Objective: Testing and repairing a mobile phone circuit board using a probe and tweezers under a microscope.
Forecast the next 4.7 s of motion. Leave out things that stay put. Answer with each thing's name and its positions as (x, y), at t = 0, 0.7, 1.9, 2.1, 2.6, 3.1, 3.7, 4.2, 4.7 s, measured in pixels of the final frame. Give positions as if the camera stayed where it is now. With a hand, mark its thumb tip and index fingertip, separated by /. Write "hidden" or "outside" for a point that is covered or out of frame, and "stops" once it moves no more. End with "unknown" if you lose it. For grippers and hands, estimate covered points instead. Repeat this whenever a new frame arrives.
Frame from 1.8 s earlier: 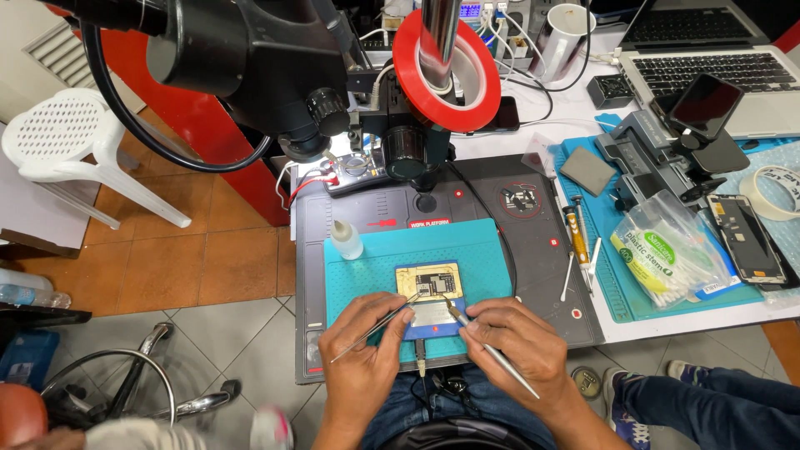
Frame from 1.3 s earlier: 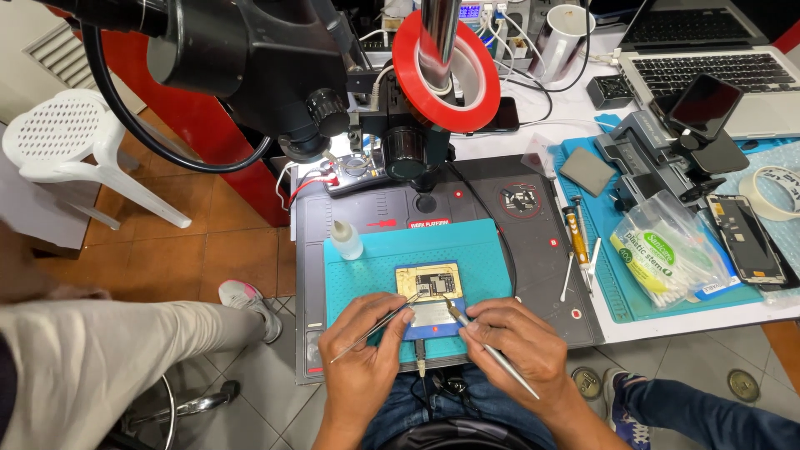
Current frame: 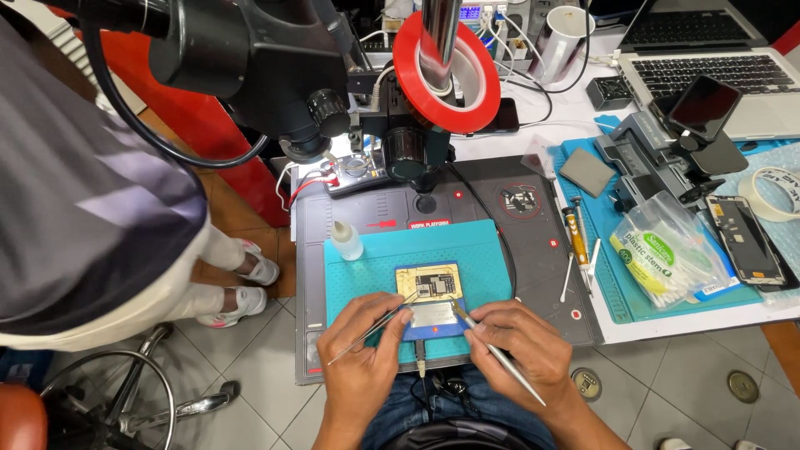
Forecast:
silver-handled precision knife probe: (498, 354) (509, 351) (498, 379) (494, 378) (489, 384) (516, 362) (514, 351) stops
right hand: (466, 335)/(478, 336) (478, 333)/(479, 322) (464, 362)/(473, 349) (459, 356)/(470, 345) (453, 367)/(470, 355) (486, 338)/(498, 340) (483, 329)/(496, 335) stops

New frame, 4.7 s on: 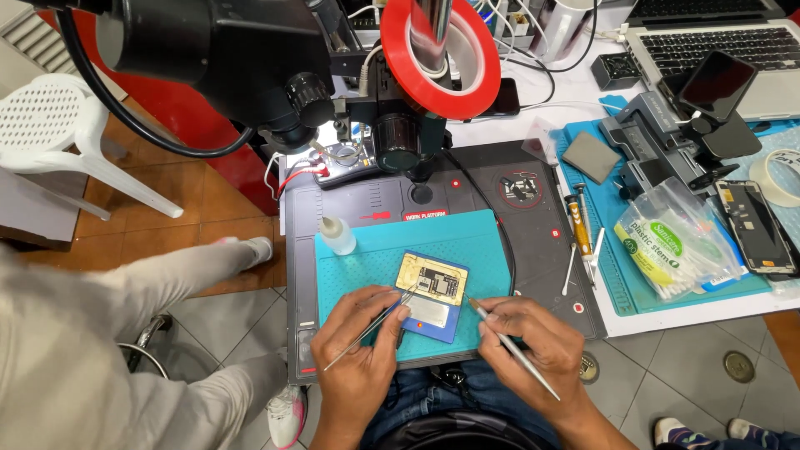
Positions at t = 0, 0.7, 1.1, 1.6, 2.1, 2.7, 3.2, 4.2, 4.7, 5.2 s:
silver-handled precision knife probe: (514, 350) (513, 357) (514, 359) (515, 363) (516, 363) (513, 364) (512, 361) (500, 362) stops
right hand: (481, 327)/(493, 331) (480, 337)/(499, 340) (480, 337)/(499, 343) (483, 342)/(499, 341) (488, 340)/(489, 333) (482, 334)/(485, 337) (481, 335)/(489, 334) (470, 335)/(468, 336) stops

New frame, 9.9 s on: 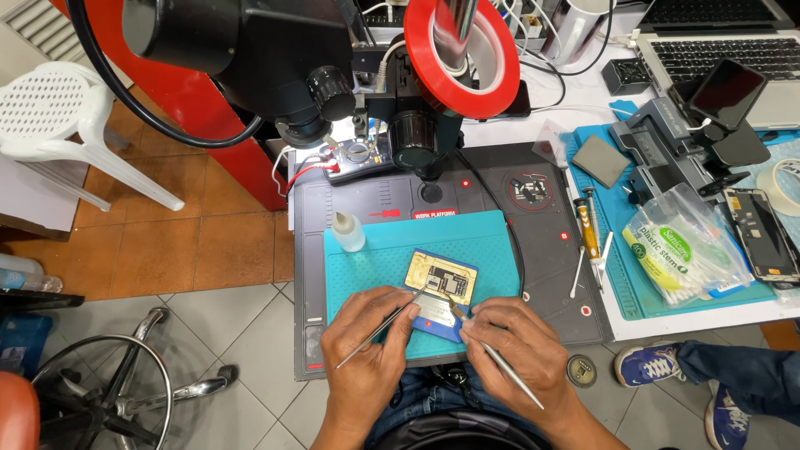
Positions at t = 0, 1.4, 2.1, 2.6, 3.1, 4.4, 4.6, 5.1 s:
silver-handled precision knife probe: (495, 354) (499, 359) (494, 356) (494, 356) (496, 357) (526, 371) (523, 373) (521, 363)
right hand: (462, 330)/(464, 329) (465, 333)/(469, 333) (464, 328)/(465, 330) (465, 328)/(464, 329) (464, 329)/(466, 331) (497, 345)/(500, 337) (495, 342)/(496, 336) (489, 331)/(491, 332)

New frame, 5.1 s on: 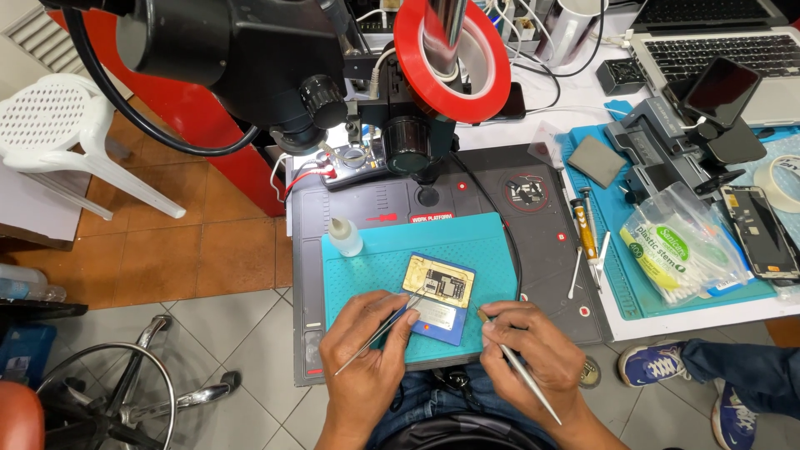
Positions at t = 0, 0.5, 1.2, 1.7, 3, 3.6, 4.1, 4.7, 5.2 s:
silver-handled precision knife probe: (518, 365) (515, 365) (515, 365) (516, 366) (513, 366) (513, 366) (513, 370) (498, 364) (498, 361)
right hand: (486, 334)/(487, 335) (485, 332)/(486, 335) (483, 333)/(485, 337) (484, 338)/(485, 340) (480, 337)/(483, 338) (480, 338)/(481, 339) (479, 340)/(480, 341) (466, 334)/(464, 332) (466, 330)/(466, 331)

